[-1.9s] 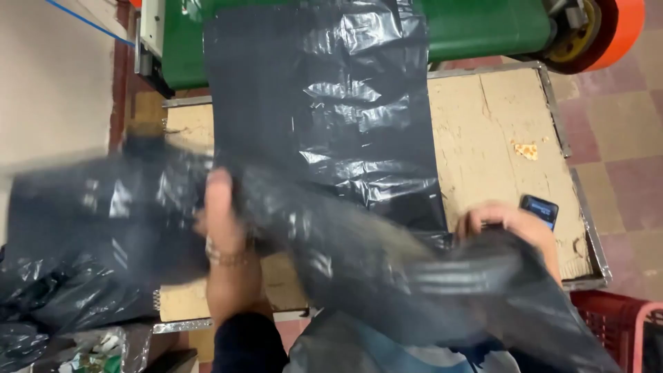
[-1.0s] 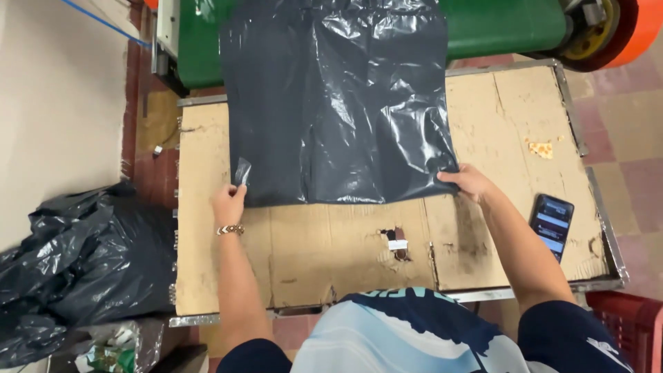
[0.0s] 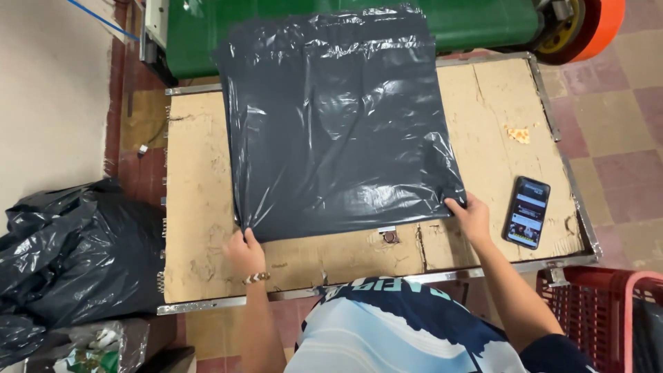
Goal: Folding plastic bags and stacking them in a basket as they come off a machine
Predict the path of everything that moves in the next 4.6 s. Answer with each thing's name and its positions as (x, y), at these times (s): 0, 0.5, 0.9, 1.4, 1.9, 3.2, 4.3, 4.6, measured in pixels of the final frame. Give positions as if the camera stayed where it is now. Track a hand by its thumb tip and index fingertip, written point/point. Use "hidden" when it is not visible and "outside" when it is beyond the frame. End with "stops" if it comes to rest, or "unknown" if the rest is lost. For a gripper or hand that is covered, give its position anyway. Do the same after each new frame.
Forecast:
black plastic bag: (337, 126) (347, 146) (347, 153) (344, 153) (341, 149) (348, 177) (347, 156) (349, 176)
left hand: (247, 228)/(246, 237) (256, 252)/(247, 256) (309, 245)/(282, 221) (325, 185)/(318, 159) (331, 133)/(320, 113) (240, 147)/(230, 131) (233, 100)/(233, 100) (227, 174)/(233, 183)
right hand: (443, 200)/(451, 202) (461, 225)/(470, 228) (419, 234)/(422, 212) (356, 183)/(357, 157) (403, 82)/(436, 63) (435, 121)/(432, 116) (450, 78)/(450, 79) (476, 156)/(475, 157)

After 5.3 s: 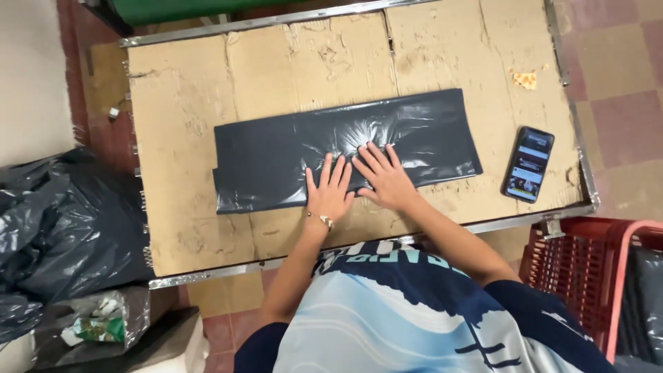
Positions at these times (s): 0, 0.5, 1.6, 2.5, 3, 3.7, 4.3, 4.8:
black plastic bag: (347, 148) (350, 145) (374, 181) (409, 156) (405, 151) (456, 171) outside outside
left hand: (353, 194)/(351, 165) (368, 150)/(362, 123) (354, 213)/(345, 210) (358, 141)/(342, 143) (374, 107)/(373, 106) (426, 129)/(423, 115) (649, 317)/(659, 306) (601, 350)/(612, 351)
right hand: (355, 194)/(352, 160) (347, 138)/(347, 110) (344, 244)/(338, 228) (432, 180)/(445, 176) (428, 124)/(448, 103) (477, 162)/(481, 152) outside outside

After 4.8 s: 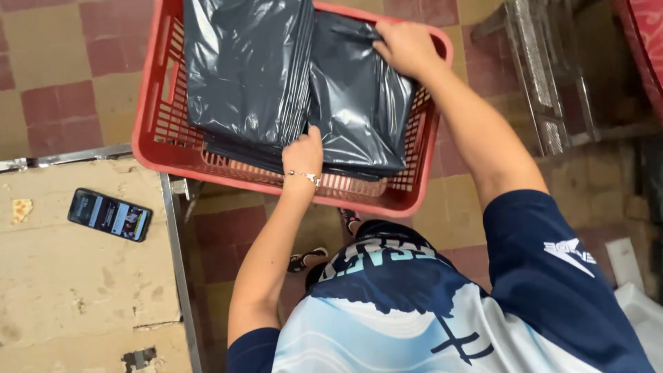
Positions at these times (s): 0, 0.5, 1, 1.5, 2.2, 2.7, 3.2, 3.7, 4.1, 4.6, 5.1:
black plastic bag: (357, 95) (362, 102) (344, 112) (350, 115) (311, 178) hidden hidden hidden hidden hidden hidden
piece of cracker: (21, 210) (21, 210) (21, 210) (21, 210) (21, 210) (19, 207) (18, 203) outside hidden hidden hidden
left hand: (309, 143)/(310, 133) (388, 171)/(351, 127) (364, 156)/(342, 120) (321, 209)/(312, 187) (210, 350)/(203, 341) outside outside outside outside outside outside
right hand: (375, 40)/(383, 30) (371, 122)/(337, 83) (363, 117)/(321, 80) (345, 110)/(325, 81) (102, 245)/(70, 240) (15, 219)/(13, 217) (29, 209)/(24, 199) outside outside outside (67, 330)/(69, 327)

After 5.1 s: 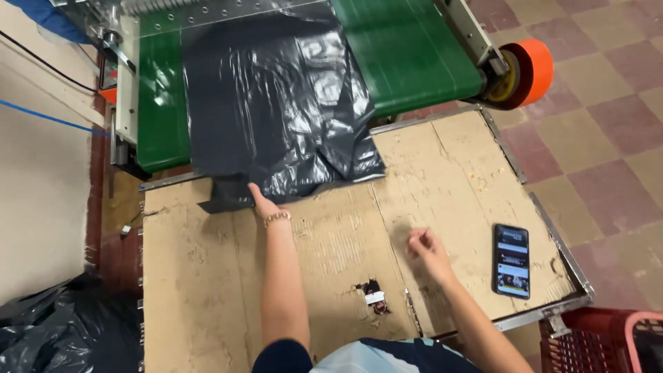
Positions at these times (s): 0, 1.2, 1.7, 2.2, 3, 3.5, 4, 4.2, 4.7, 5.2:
black plastic bag: (280, 109) (301, 202) (291, 199) (305, 228) (312, 223) (319, 226) (321, 228) (323, 238) (321, 244) (324, 246)
left hand: (249, 183)/(269, 192) (221, 194)/(192, 175) (221, 316)/(217, 326) (312, 324)/(296, 308) (301, 206)/(286, 186) (310, 202)/(298, 179) (269, 195)/(256, 175) (248, 207)/(235, 190) (206, 224)/(202, 216) (217, 227)/(208, 230)
right hand: (410, 239)/(410, 238) (401, 187)/(402, 180) (420, 244)/(427, 227) (382, 310)/(374, 286) (329, 205)/(327, 180) (362, 133)/(376, 117) (380, 154)/(383, 148) (387, 169)/(387, 168) (393, 176)/(393, 174) (406, 168)/(397, 176)

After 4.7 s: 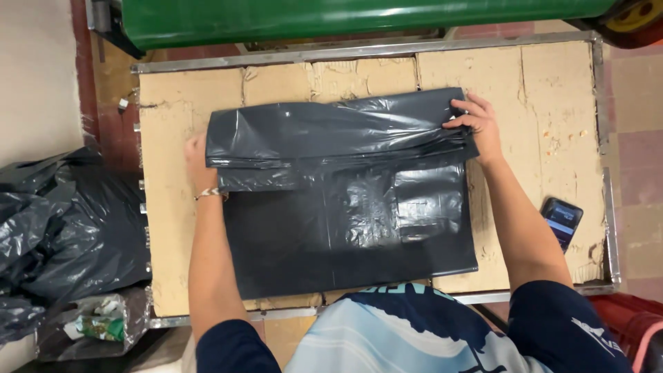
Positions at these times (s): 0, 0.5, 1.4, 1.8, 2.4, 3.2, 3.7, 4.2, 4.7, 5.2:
black plastic bag: (344, 195) (347, 197) (347, 188) (347, 219) (346, 220) (356, 211) (368, 246) (406, 215) (415, 227) outside
left hand: (213, 141)/(207, 129) (225, 145)/(214, 147) (193, 127)/(203, 120) (230, 248)/(230, 251) (351, 251)/(341, 222) (288, 231)/(256, 202) (341, 284)/(332, 278) (342, 210)/(332, 216) (386, 188)/(377, 180) outside
right hand: (445, 125)/(446, 122) (463, 116)/(450, 125) (471, 98)/(473, 94) (462, 222)/(466, 221) (344, 252)/(343, 215) (411, 188)/(440, 157) (335, 301)/(333, 282) (405, 259)/(403, 252) (417, 288)/(430, 276) outside

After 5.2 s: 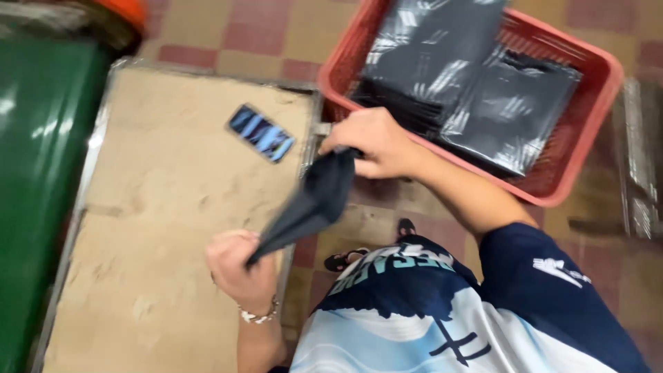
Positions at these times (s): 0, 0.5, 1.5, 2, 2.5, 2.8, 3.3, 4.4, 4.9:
black plastic bag: (311, 205) (536, 89) (513, 110) (511, 122) (511, 122) (511, 122) hidden hidden hidden
left hand: (269, 235)/(259, 241) (466, 135)/(459, 118) (517, 167)/(479, 151) (389, 226)/(368, 210) (336, 276)/(312, 265) (287, 323)/(267, 318) (216, 355)/(203, 357) (204, 360)/(206, 360) (205, 360)/(206, 359)
right hand: (341, 170)/(319, 143) (565, 46)/(562, 50) (505, 121)/(483, 83) (454, 93)/(452, 76) (289, 169)/(282, 131) (266, 172)/(272, 131) (220, 242)/(206, 207) (208, 253)/(194, 228) (209, 252)/(194, 228)

